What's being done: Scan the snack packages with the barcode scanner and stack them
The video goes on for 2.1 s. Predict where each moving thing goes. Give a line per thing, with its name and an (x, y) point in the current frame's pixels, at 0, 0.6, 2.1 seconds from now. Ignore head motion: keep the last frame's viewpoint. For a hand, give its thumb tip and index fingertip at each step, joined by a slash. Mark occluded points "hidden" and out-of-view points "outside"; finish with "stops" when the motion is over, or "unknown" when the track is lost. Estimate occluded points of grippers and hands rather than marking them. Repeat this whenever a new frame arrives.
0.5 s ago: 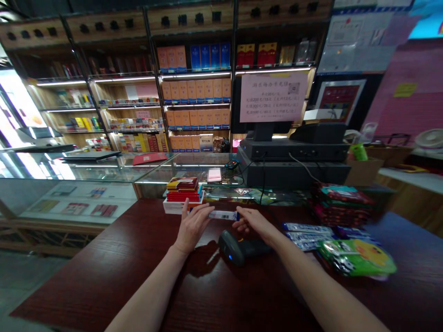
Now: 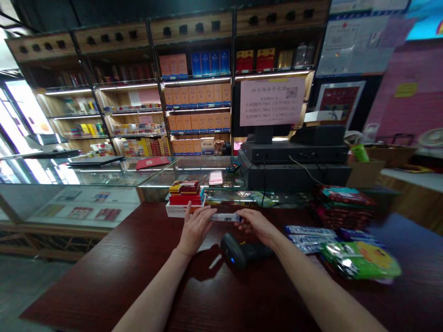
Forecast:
blue and white snack stick packet: (224, 218) (223, 214) (173, 223)
left hand: (212, 220)/(216, 210) (206, 216)/(205, 199) (160, 228)/(167, 213)
right hand: (237, 212)/(235, 216) (238, 207)/(238, 209) (191, 226)/(190, 223)

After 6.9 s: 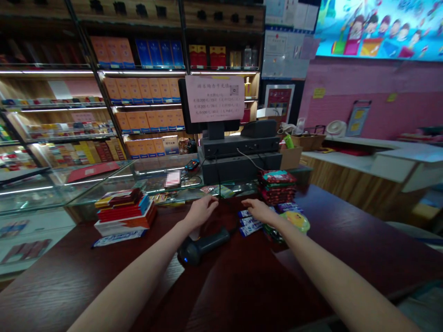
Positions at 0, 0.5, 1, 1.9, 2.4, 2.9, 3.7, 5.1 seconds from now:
blue and white snack stick packet: (247, 213) (247, 213) (255, 210) (227, 205) (196, 209) (182, 214) (178, 213) (173, 214)
left hand: (216, 202)/(218, 202) (239, 210)/(240, 206) (242, 214)/(246, 208) (211, 202)/(215, 196) (179, 208)/(180, 202) (168, 214)/(169, 208) (170, 218)/(171, 205) (164, 220)/(167, 213)
right hand: (250, 209)/(240, 203) (265, 210)/(253, 205) (268, 209)/(256, 205) (244, 207)/(239, 205) (216, 211)/(210, 200) (203, 214)/(202, 208) (198, 210)/(201, 213) (206, 243)/(197, 221)

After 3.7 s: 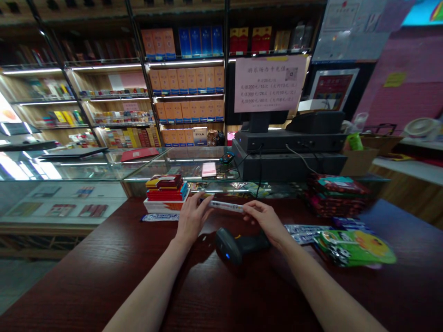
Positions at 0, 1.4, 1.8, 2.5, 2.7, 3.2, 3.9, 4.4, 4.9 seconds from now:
black barcode scanner: (239, 245) (239, 245) (237, 246) (236, 232) (235, 233) (235, 234) (233, 245) (234, 248) (234, 248)
blue and white snack stick packet: (226, 207) (219, 207) (217, 204) (214, 204) (214, 204) (215, 204) (217, 204) (228, 212) (231, 210)
left hand: (211, 209)/(213, 196) (205, 210)/(208, 203) (202, 208)/(205, 202) (200, 209)/(202, 202) (200, 208)/(203, 202) (200, 208)/(203, 201) (202, 208)/(204, 202) (210, 212)/(214, 206) (213, 214)/(216, 206)
right hand: (243, 207)/(243, 210) (250, 243)/(238, 218) (252, 258)/(231, 226) (246, 242)/(234, 208) (246, 243)/(234, 208) (246, 246)/(233, 212) (241, 245)/(231, 218) (249, 207)/(246, 209) (251, 206)/(246, 208)

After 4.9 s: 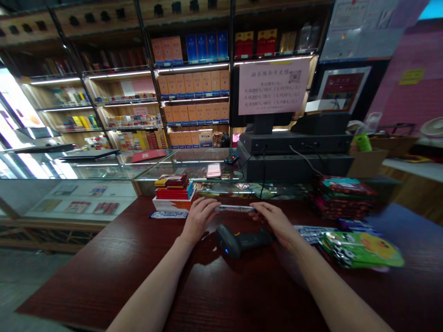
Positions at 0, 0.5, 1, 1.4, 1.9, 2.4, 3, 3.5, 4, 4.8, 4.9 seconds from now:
blue and white snack stick packet: (235, 208) (222, 204) (193, 210) (173, 213) (165, 222) stops
left hand: (217, 212)/(220, 204) (208, 210)/(210, 202) (181, 219)/(186, 205) (161, 219)/(168, 208) (151, 225)/(157, 216) (150, 225)/(156, 215) (150, 223)/(156, 213) (162, 219)/(168, 213) (200, 210)/(206, 208) (273, 215)/(278, 215) (279, 218)/(284, 217)
right hand: (253, 205)/(250, 207) (243, 200)/(242, 200) (213, 207)/(212, 203) (195, 216)/(193, 209) (184, 222)/(185, 219) (182, 224)/(184, 221) (181, 224)/(183, 221) (190, 215)/(188, 216) (227, 207)/(223, 209) (303, 215)/(294, 214) (308, 217)/(299, 216)

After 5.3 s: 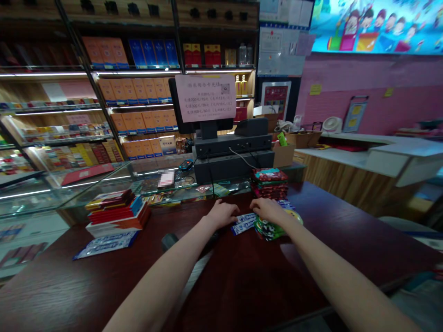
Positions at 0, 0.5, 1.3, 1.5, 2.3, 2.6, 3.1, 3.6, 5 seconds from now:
blue and white snack stick packet: (246, 218) (246, 214) (229, 202) (222, 201) (181, 209) (179, 209) (178, 210) (177, 215) (164, 216)
left hand: (237, 220)/(239, 215) (236, 215)/(241, 208) (214, 200)/(218, 194) (205, 199)/(209, 193) (165, 212)/(167, 204) (161, 212)/(165, 210) (165, 220)/(165, 206) (164, 223)/(166, 210) (151, 222)/(156, 213)
right hand: (256, 208)/(251, 209) (258, 207)/(252, 207) (243, 209)/(236, 197) (237, 204)/(230, 193) (198, 211)/(197, 205) (195, 207)/(196, 206) (196, 205)/(197, 206) (194, 209)/(196, 208) (192, 253)/(176, 227)

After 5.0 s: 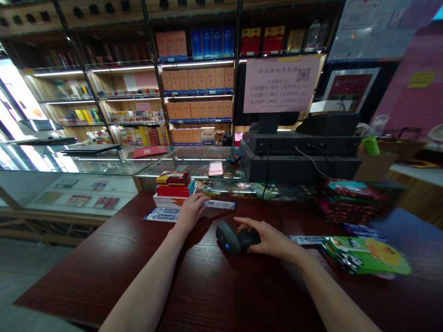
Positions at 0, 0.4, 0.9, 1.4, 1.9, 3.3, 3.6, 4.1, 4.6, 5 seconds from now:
black barcode scanner: (237, 239) (241, 228) (242, 229) (239, 242) stops
blue and white snack stick packet: (219, 204) (219, 204) (218, 204) (218, 204) (224, 206) (219, 201) (205, 202) (177, 206) (167, 211) (169, 212)
left hand: (205, 206)/(210, 199) (204, 206)/(210, 197) (204, 206)/(209, 196) (205, 207)/(210, 199) (209, 209)/(214, 202) (206, 207)/(207, 198) (192, 209)/(193, 197) (164, 211)/(166, 201) (154, 215)/(158, 207) (154, 215)/(158, 206)
right hand: (249, 251)/(234, 219) (250, 241)/(240, 206) (251, 243)/(240, 208) (252, 257)/(235, 223) (247, 215)/(241, 203) (241, 204)/(238, 201) (228, 207)/(221, 202) (200, 210)/(193, 207) (187, 214)/(180, 213) (188, 216)/(181, 212)

